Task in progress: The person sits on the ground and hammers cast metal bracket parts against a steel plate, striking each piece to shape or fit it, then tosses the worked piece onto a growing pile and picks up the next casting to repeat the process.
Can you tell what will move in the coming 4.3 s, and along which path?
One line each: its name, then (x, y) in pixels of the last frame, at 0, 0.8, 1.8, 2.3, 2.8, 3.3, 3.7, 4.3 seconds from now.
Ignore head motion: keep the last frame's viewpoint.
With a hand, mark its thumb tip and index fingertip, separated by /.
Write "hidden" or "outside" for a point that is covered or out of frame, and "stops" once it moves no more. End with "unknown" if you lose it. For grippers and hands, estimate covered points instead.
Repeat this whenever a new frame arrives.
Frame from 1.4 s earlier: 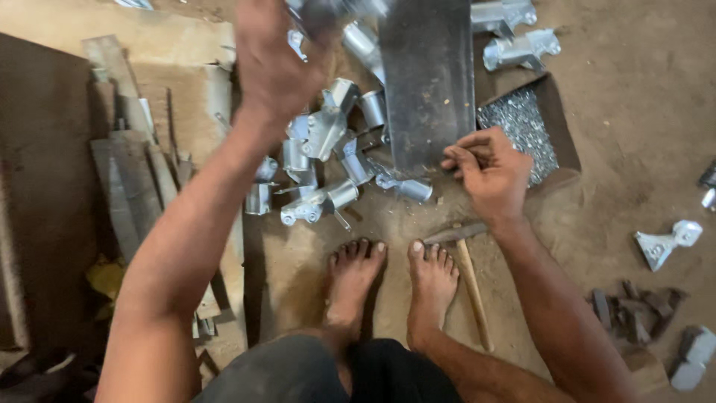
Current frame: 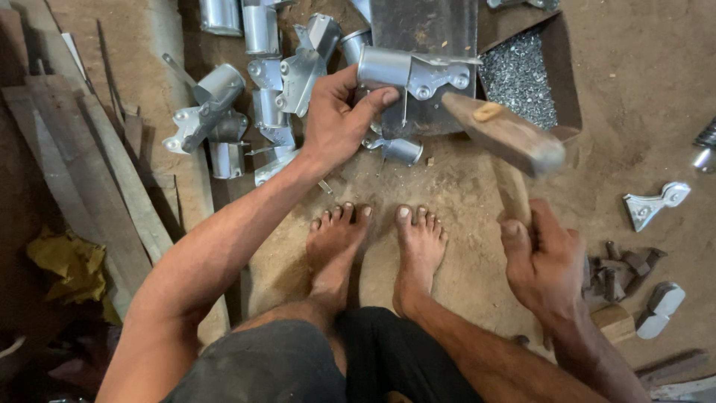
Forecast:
wooden-handled hammer: (510, 174) (513, 186) (525, 155) (508, 170) (535, 193) (545, 229) (476, 155) (466, 216)
silver metal bracket with cylinder: (412, 75) (415, 76) (408, 53) (392, 89) (394, 92) (394, 86) (395, 84) (395, 35)
left hand: (394, 92)/(397, 82) (394, 99)/(397, 84) (389, 73)/(390, 61) (372, 104)/(375, 93) (371, 110)/(373, 98) (371, 102)/(374, 89) (371, 99)/(376, 87) (402, 12)/(385, 14)
right hand: (506, 220)/(507, 219) (490, 199)/(493, 202) (517, 205)/(532, 197) (509, 221)/(521, 199) (518, 218)/(542, 186) (488, 218)/(512, 206) (482, 211)/(492, 207) (507, 141)/(509, 128)

